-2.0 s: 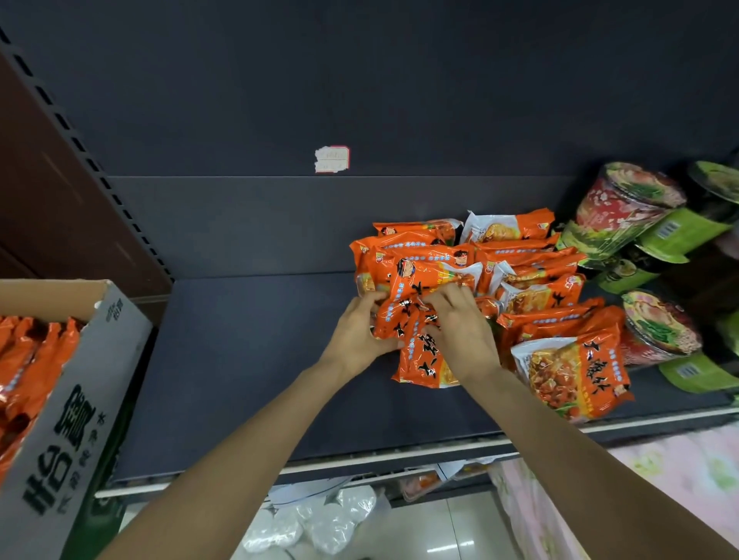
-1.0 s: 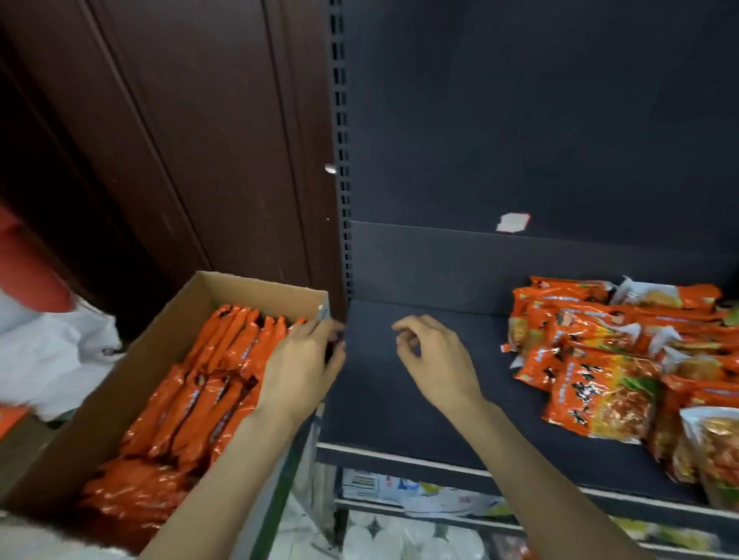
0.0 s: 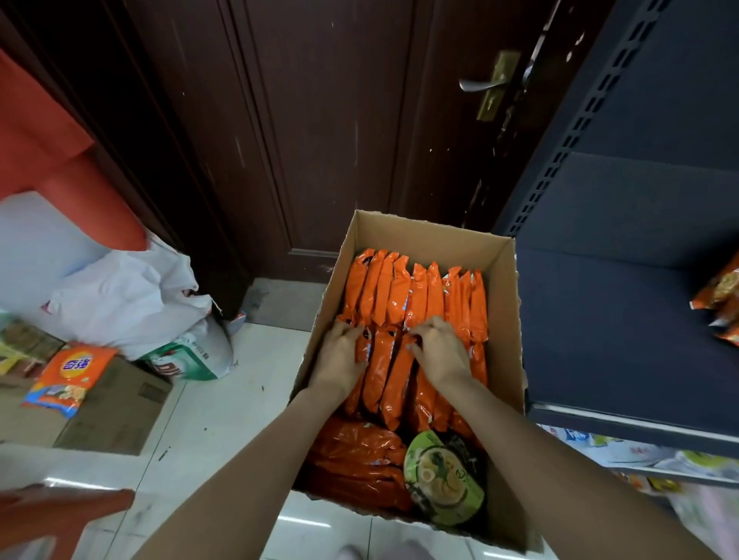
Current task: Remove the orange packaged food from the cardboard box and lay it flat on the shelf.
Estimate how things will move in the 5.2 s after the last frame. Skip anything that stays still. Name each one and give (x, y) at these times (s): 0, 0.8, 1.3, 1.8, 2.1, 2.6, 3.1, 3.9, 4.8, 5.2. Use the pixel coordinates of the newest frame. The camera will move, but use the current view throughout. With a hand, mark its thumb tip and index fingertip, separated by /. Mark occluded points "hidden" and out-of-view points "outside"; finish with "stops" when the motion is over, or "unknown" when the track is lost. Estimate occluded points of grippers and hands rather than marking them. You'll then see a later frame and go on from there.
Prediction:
orange noodle packet: (357, 375) (359, 368) (360, 383) (360, 363) (471, 308) outside outside outside outside outside
orange noodle packet: (397, 383) (402, 379) (419, 372) (439, 366) (578, 325) outside outside outside outside outside
left hand: (363, 353)/(360, 318) (369, 349)/(360, 311) (369, 323)/(370, 324) (381, 290)/(382, 289) (513, 229)/(535, 233) outside outside outside outside outside
right hand: (410, 341)/(409, 326) (414, 331)/(409, 330) (429, 319)/(424, 316) (456, 289)/(451, 290) (633, 241)/(617, 235) outside outside outside outside outside

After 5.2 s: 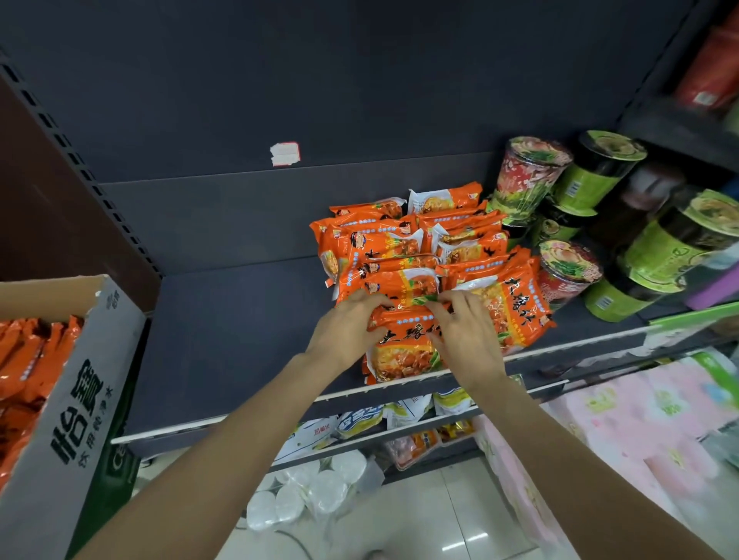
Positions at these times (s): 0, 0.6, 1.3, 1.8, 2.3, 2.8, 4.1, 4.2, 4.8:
orange noodle packet: (4, 361) (4, 361) (4, 361) (4, 361) outside outside (238, 251) (234, 251) (227, 263)
orange noodle packet: (15, 364) (15, 364) (15, 364) (15, 364) outside outside (276, 251) (276, 247) (276, 242)
left hand: (384, 324)/(392, 297) (226, 301)/(228, 281) outside outside outside outside (196, 219)/(203, 218) (192, 220)/(198, 218) (180, 222)/(184, 225)
right hand: (433, 347)/(435, 312) (275, 300)/(266, 286) outside/(8, 320) (25, 339)/(43, 327) (6, 325)/(13, 323) outside (281, 244)/(283, 222) (281, 237)/(287, 218) (280, 242)/(279, 204)

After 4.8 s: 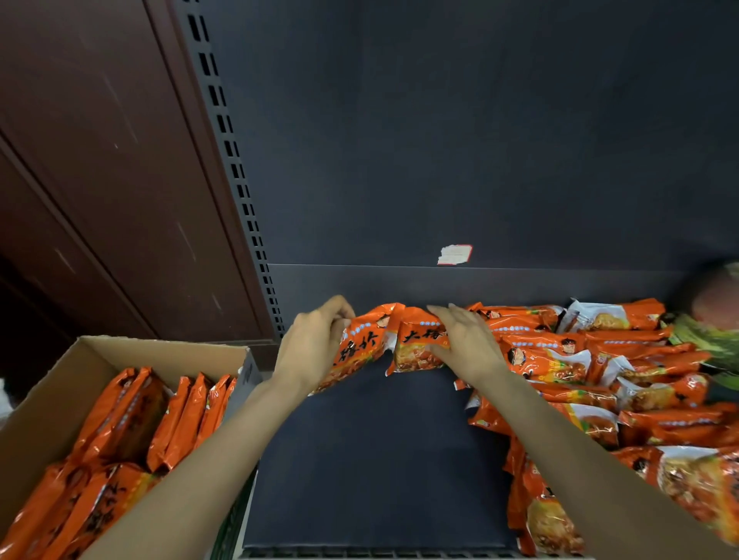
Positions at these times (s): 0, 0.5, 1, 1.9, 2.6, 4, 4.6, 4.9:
orange noodle packet: (356, 345) (410, 353) (413, 354) (416, 339) stops
orange noodle packet: (420, 341) (420, 314) stops
orange noodle packet: (169, 423) (169, 423) (169, 423) (169, 423) (169, 423) (165, 421) (81, 350) (228, 354)
orange noodle packet: (131, 416) (131, 416) (131, 416) (131, 416) (128, 412) (183, 399) (153, 358) (303, 378)
left hand: (341, 318)/(346, 323) (400, 348)/(400, 323) (394, 332)/(394, 311) outside/(9, 388) outside/(20, 399) (135, 432)/(150, 402) (31, 365)/(46, 324) (185, 355)/(206, 317)
right hand: (426, 342)/(429, 298) (436, 331)/(437, 323) (449, 335)/(444, 307) (116, 407)/(123, 382) (114, 427)/(128, 393) (181, 397)/(177, 375) (161, 359)/(147, 331) (328, 376)/(310, 344)

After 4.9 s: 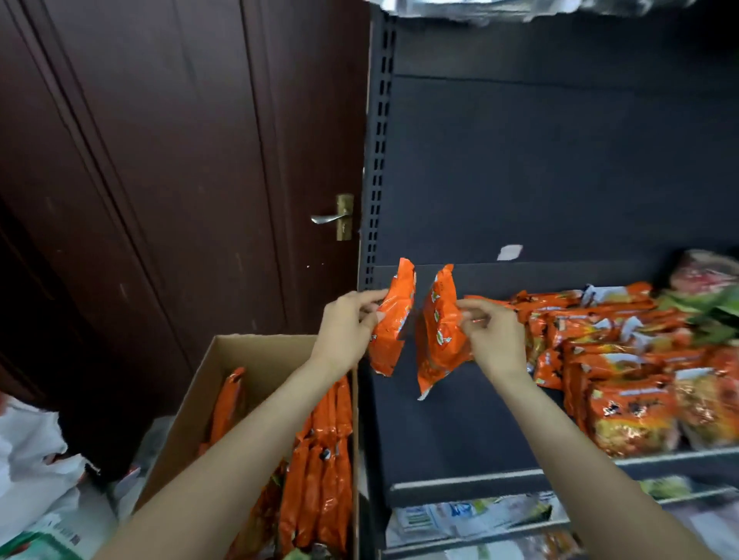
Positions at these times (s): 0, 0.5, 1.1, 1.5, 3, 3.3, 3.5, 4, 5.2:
orange noodle packet: (393, 315) (463, 353) (450, 353) (464, 357) (499, 369) (498, 353) stops
orange noodle packet: (440, 331) (501, 363) (482, 354) (483, 327) stops
orange noodle packet: (227, 404) (227, 404) (227, 404) (227, 404) (227, 404) (227, 404) (227, 404) (227, 404) (249, 377)
orange noodle packet: (302, 403) (302, 403) (302, 403) (302, 403) (302, 403) (302, 403) (302, 403) (302, 403) (273, 394)
left hand: (378, 311)/(388, 285) (450, 340)/(459, 324) (435, 345)/(445, 330) (449, 344)/(465, 330) (485, 348)/(480, 331) (442, 348)/(438, 333) (364, 359)/(362, 347) (253, 411)/(242, 374) (232, 395)/(238, 386)
right hand: (467, 322)/(451, 303) (523, 342)/(507, 332) (476, 351)/(486, 320) (478, 355)/(475, 316) (504, 359)/(496, 327) (474, 351)/(463, 329) (405, 354)/(392, 334) (281, 408)/(288, 369) (282, 386)/(277, 375)

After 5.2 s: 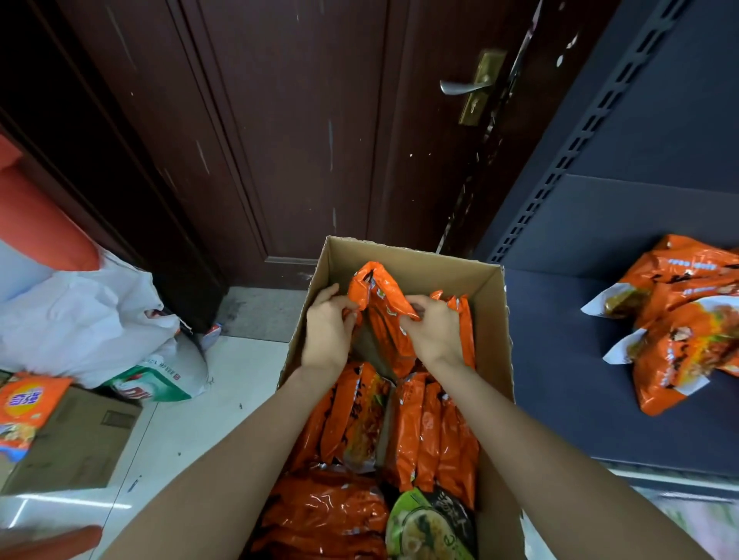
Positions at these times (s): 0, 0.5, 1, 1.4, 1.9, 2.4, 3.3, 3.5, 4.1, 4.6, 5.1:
orange noodle packet: (359, 291) (423, 268) (738, 366) (707, 367) (674, 370) (659, 370) outside (738, 419) (695, 399) (720, 404) outside
orange noodle packet: (393, 320) (487, 276) outside outside (715, 388) (707, 363) (727, 338) stops
left hand: (346, 312)/(352, 302) (413, 263)/(422, 256) outside (713, 345)/(727, 348) (675, 352)/(688, 351) (648, 355)/(664, 357) outside outside (705, 403)/(701, 325) (725, 391)/(726, 335) (493, 334)/(488, 319)
right hand: (405, 313)/(398, 298) (529, 261)/(519, 246) outside outside (700, 400)/outside (675, 384)/outside outside outside (736, 415)/outside outside (554, 358)/(549, 319)

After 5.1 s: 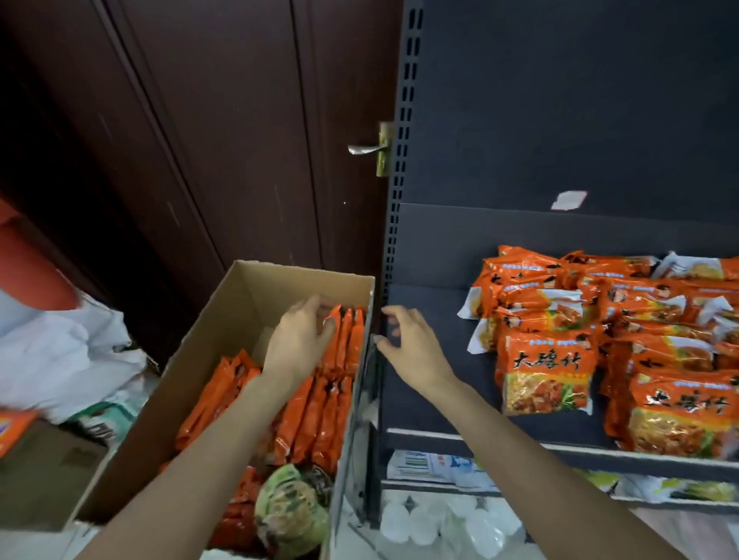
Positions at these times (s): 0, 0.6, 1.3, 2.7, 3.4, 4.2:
pair of orange noodle packets: (338, 338) (341, 338) (326, 330) (518, 382) (509, 382) (576, 386)
left hand: (330, 318)/(330, 308) (345, 353)/(332, 313) (305, 327)/(305, 330) (575, 370)/(585, 375) (550, 399)/(552, 360) (189, 360)/(192, 332)
right hand: (375, 334)/(379, 307) (348, 333)/(358, 299) (348, 331)/(354, 298) (599, 404)/(612, 350) (589, 400)/(594, 352) (294, 365)/(294, 342)

